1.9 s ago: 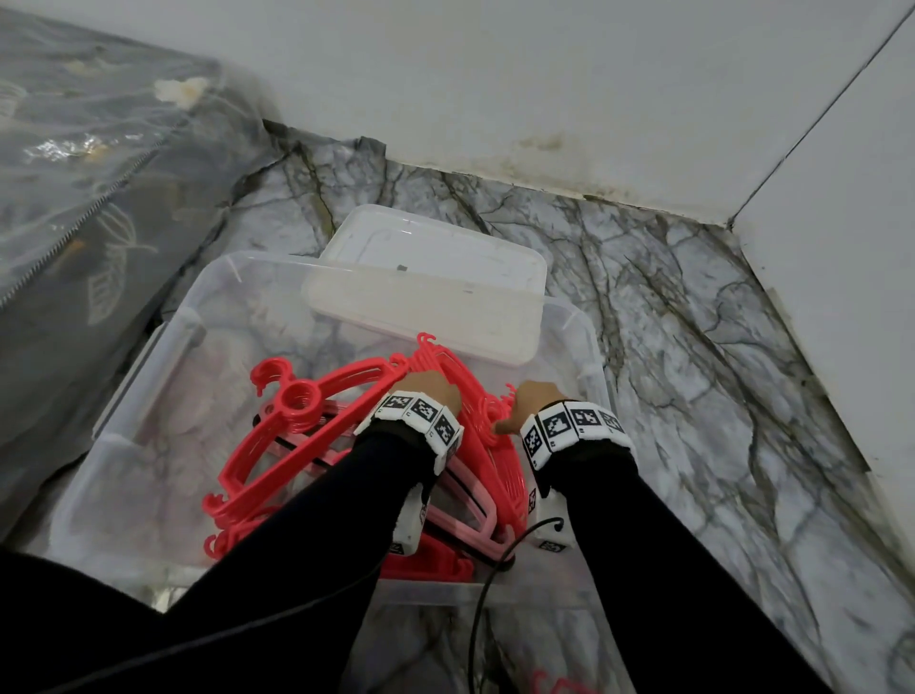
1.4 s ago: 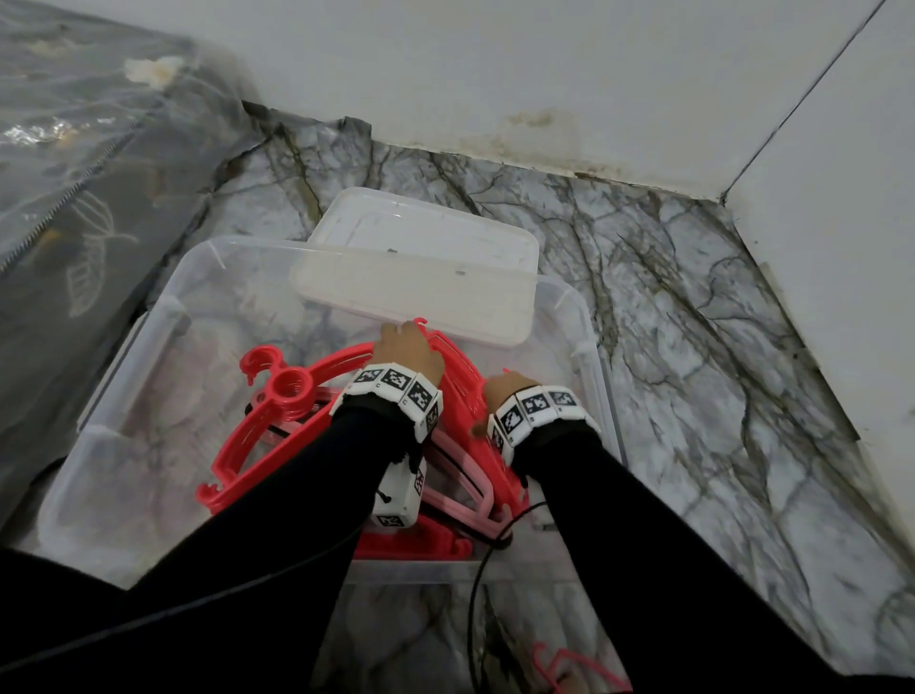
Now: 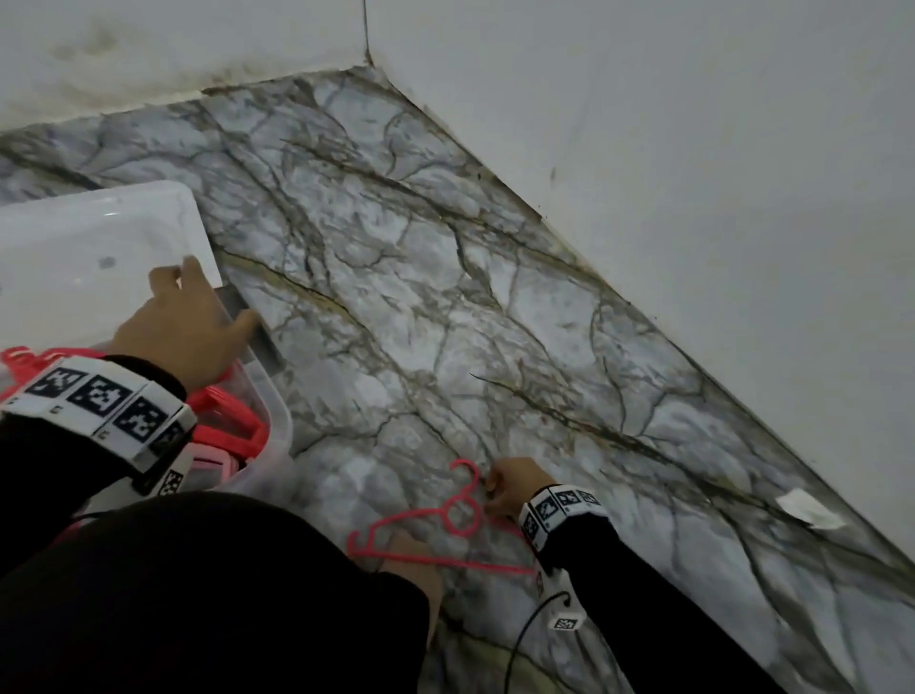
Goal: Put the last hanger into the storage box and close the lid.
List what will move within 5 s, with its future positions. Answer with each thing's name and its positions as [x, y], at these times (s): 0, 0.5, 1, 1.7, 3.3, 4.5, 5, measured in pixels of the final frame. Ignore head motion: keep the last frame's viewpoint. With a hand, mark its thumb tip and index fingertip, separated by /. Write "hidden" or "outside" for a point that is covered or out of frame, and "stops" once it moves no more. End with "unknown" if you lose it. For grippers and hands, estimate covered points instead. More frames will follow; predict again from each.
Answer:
thin pink-red hanger: [452, 534] [454, 522] [468, 333] [148, 234] hidden hidden hidden
clear plastic storage box: [86, 415] [86, 415] [86, 415] [86, 415] [86, 415] outside outside
left hand: [251, 315]/[184, 266] [247, 313]/[185, 266] [255, 304]/[192, 261] outside outside outside outside
right hand: [488, 510]/[492, 493] [486, 506]/[487, 497] [490, 327]/[492, 319] [38, 189]/[35, 193] [42, 474]/[46, 464] [194, 274]/[191, 242] [139, 323]/[125, 284]

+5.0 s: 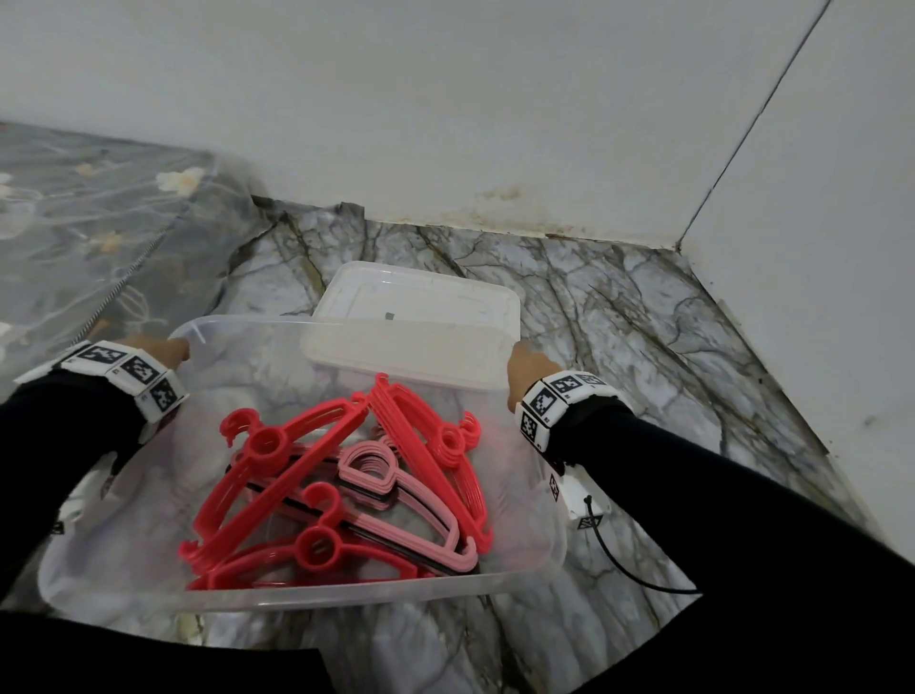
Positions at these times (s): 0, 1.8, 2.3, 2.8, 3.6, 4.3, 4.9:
clear plastic storage box: [317, 465] [355, 449] stops
white plastic box lid: [416, 323] [433, 325] [515, 371] [566, 383] [670, 119] [344, 172] [332, 191]
left hand: [189, 381]/[184, 355] [532, 403]/[520, 399] [597, 451]/[594, 456] [636, 444]/[621, 440] [419, 151]/[400, 140] [111, 272]/[113, 260] [19, 238]/[94, 277]
right hand: [509, 398]/[515, 370] [576, 472]/[592, 443] [640, 464]/[639, 462] [678, 458]/[674, 462] [892, 250]/[885, 237] [565, 250]/[562, 239] [583, 253]/[549, 285]

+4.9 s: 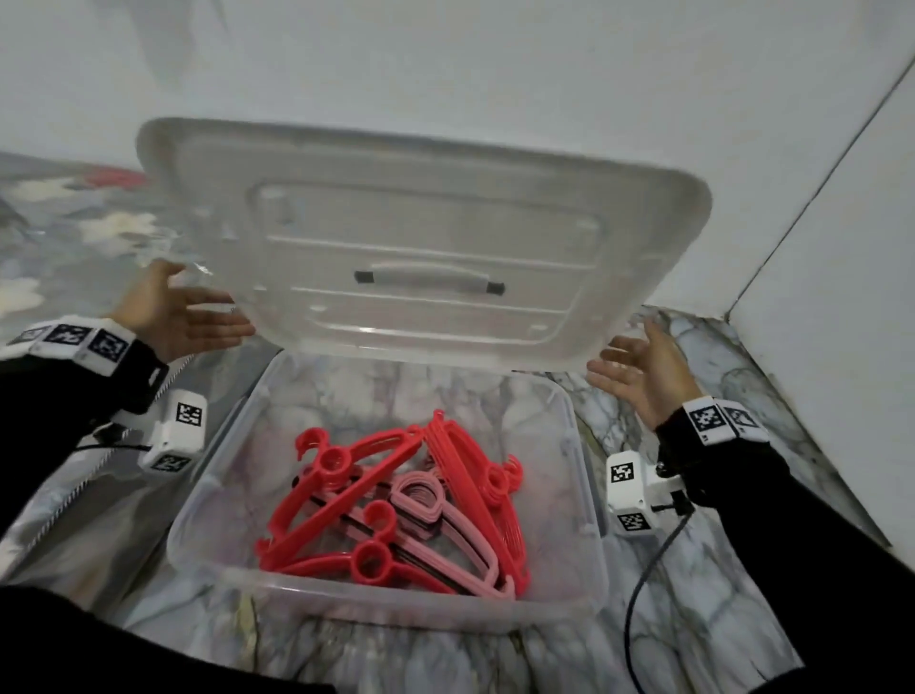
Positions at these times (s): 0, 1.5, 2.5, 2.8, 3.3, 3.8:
white plastic box lid: [426, 255] [406, 474] [434, 460] [434, 460] stops
left hand: [199, 276]/[239, 308] [243, 426]/[244, 390] [293, 417]/[253, 423] [299, 418]/[261, 417] [365, 407]/[333, 379] [406, 405]/[383, 392]
right hand: [636, 322]/[603, 346] [552, 475]/[574, 468] [582, 476]/[624, 475] [580, 475]/[617, 468] [534, 454]/[558, 435] [530, 432]/[551, 416]

